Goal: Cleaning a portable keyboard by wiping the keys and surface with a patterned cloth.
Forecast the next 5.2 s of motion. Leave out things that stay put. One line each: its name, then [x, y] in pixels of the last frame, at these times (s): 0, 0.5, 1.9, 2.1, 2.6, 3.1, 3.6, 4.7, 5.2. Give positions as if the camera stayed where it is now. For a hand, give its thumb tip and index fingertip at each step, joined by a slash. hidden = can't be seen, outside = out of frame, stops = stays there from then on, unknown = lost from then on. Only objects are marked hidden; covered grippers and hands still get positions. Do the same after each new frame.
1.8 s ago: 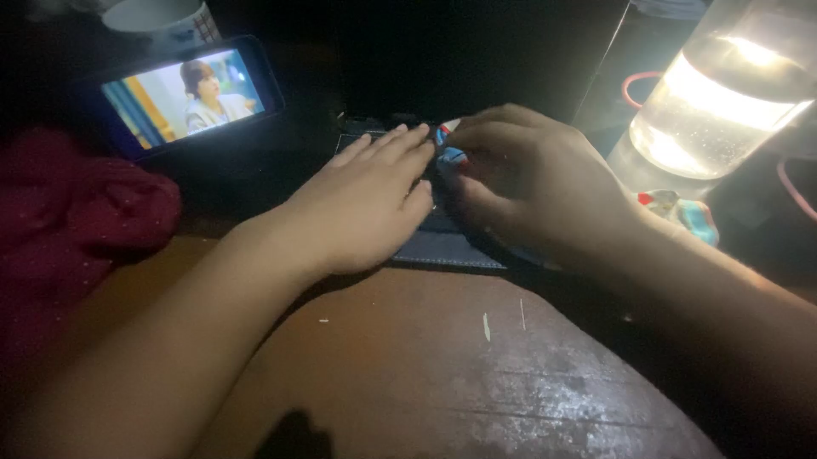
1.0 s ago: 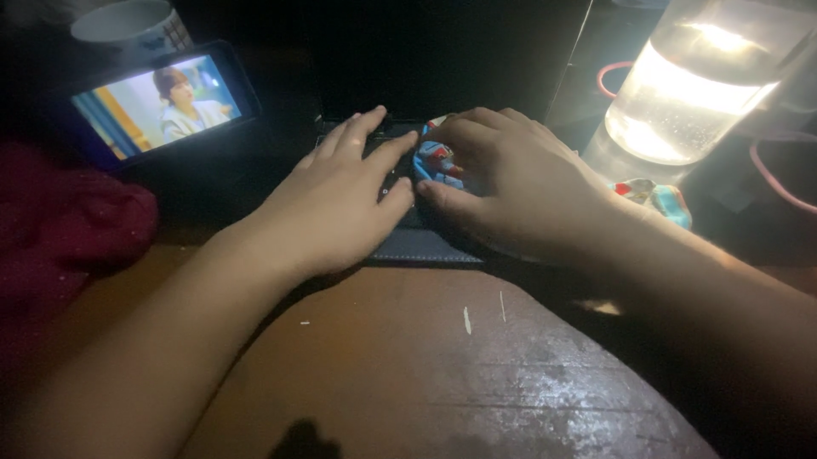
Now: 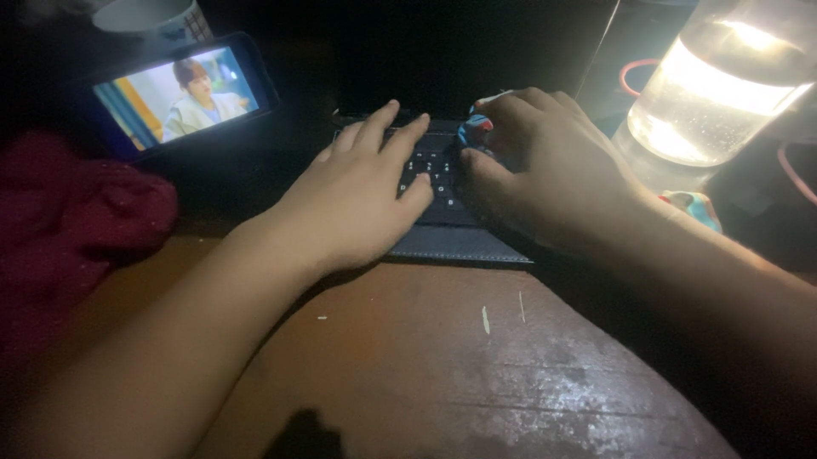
blue and red patterned cloth: [477, 131] [475, 132] [476, 134] [475, 136] [477, 138] [474, 139] [474, 140] [463, 158] [495, 122]
right hand: [474, 158]/[488, 106] [473, 160]/[486, 115] [471, 162]/[490, 113] [468, 164]/[485, 107] [468, 163]/[483, 111] [466, 165]/[480, 116] [471, 170]/[481, 112] [456, 182]/[466, 143] [479, 140]/[500, 121]

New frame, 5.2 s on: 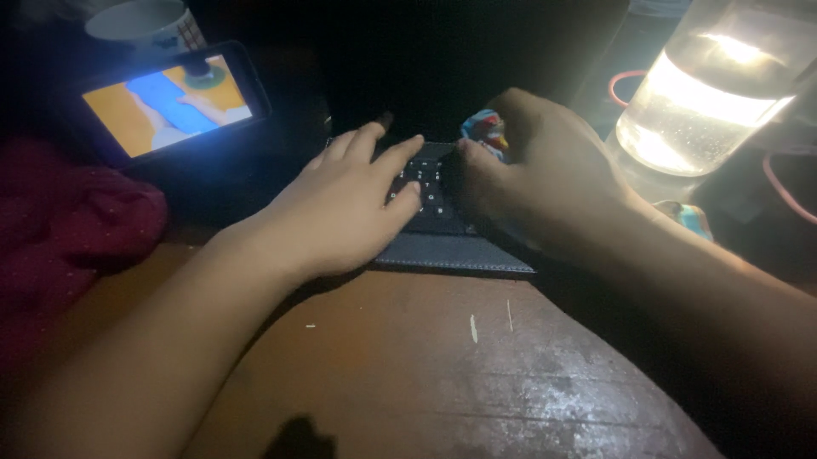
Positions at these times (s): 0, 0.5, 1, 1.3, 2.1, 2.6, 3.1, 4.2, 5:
blue and red patterned cloth: [486, 133] [507, 112] [451, 182] [452, 180] [445, 185] [464, 164] [472, 156] [443, 199] [448, 182]
right hand: [471, 150]/[492, 132] [491, 141]/[516, 84] [435, 216]/[440, 156] [435, 215]/[436, 154] [425, 215]/[432, 164] [447, 187]/[463, 147] [465, 184]/[484, 136] [428, 214]/[426, 181] [432, 194]/[436, 139]

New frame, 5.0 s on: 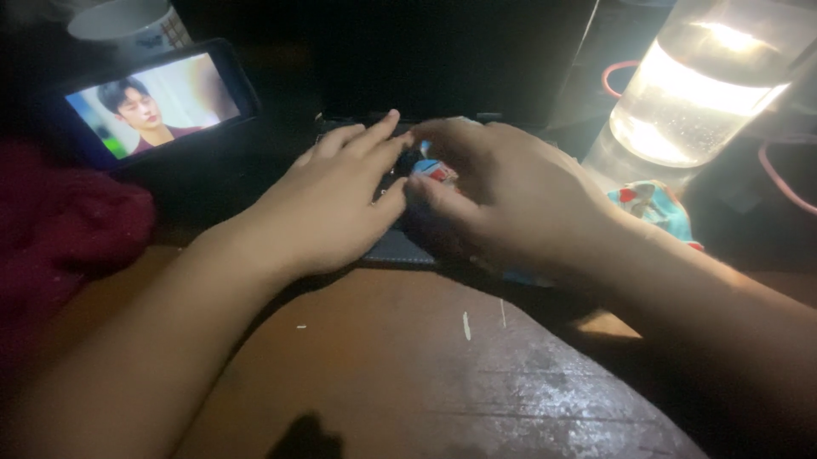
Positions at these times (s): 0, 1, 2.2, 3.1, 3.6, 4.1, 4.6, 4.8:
blue and red patterned cloth: [435, 172] [432, 177] [435, 174] [435, 207] [443, 231] [437, 181] [433, 182] [427, 181]
left hand: [397, 188]/[398, 132] [394, 191]/[401, 129] [396, 189]/[401, 131] [400, 194]/[452, 113] [392, 200]/[467, 144] [410, 194]/[458, 141] [404, 191]/[452, 141] [401, 185]/[476, 146]
right hand: [419, 185]/[423, 129] [423, 197]/[415, 147] [426, 190]/[429, 142] [435, 154]/[437, 187] [430, 194]/[435, 184] [425, 195]/[456, 215] [427, 194]/[429, 176] [429, 188]/[430, 180]

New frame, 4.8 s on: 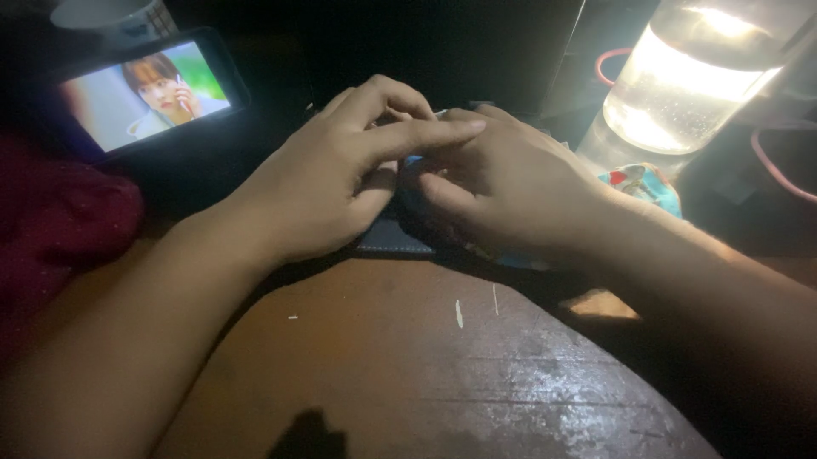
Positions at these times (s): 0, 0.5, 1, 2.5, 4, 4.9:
blue and red patterned cloth: [424, 170] [439, 150] [438, 153] [431, 150] [407, 166] [411, 163]
left hand: [397, 174]/[473, 133] [399, 178]/[416, 115] [394, 170]/[408, 134] [395, 171]/[409, 122] [383, 161]/[406, 115] [387, 161]/[401, 123]
right hand: [426, 176]/[427, 169] [433, 153]/[442, 130] [433, 164]/[434, 136] [425, 157]/[432, 144] [406, 184]/[414, 161] [410, 181]/[418, 160]

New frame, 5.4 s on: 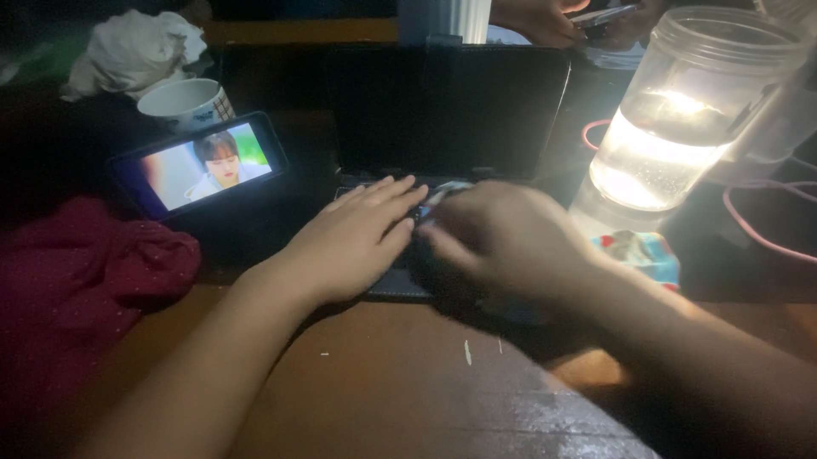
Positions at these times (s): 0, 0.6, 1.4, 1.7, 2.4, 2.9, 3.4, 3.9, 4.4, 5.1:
blue and red patterned cloth: [434, 207] [475, 257] [442, 196] [447, 209] [446, 215] [655, 242] [436, 202] [432, 223] [446, 191] [435, 202]
right hand: [431, 239]/[445, 239] [449, 220]/[466, 223] [418, 256]/[414, 232] [437, 219]/[457, 225] [440, 229]/[458, 231] [454, 206]/[477, 189] [435, 240]/[442, 225] [436, 247]/[436, 226] [423, 234]/[426, 222] [434, 225]/[447, 221]

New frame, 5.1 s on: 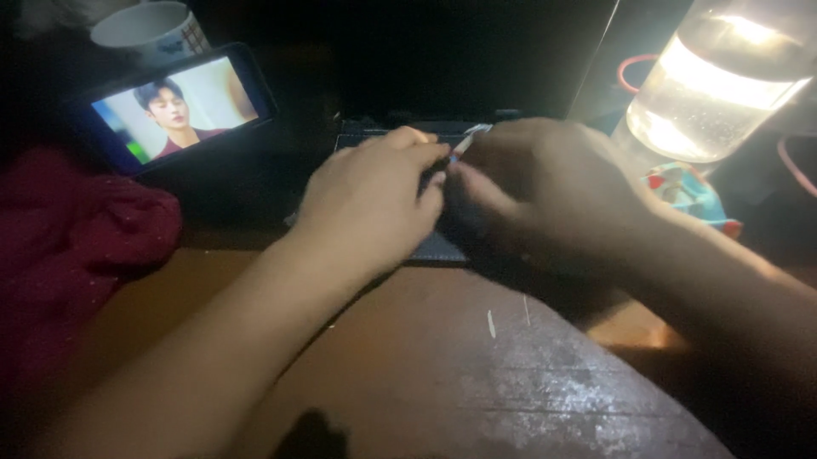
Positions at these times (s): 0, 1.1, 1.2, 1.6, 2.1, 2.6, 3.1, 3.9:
blue and red patterned cloth: [465, 148] [485, 172] [488, 161] [453, 204] [494, 152] [445, 200] [477, 171] [475, 130]
left hand: [432, 184]/[431, 150] [409, 180]/[410, 142] [418, 189]/[410, 140] [420, 194]/[422, 134] stops
right hand: [464, 176]/[476, 171] [468, 179]/[468, 147] [471, 167]/[479, 142] [431, 216]/[427, 152] [469, 159]/[478, 134] [428, 210]/[428, 166] [477, 145]/[490, 155] [471, 157]/[476, 149]

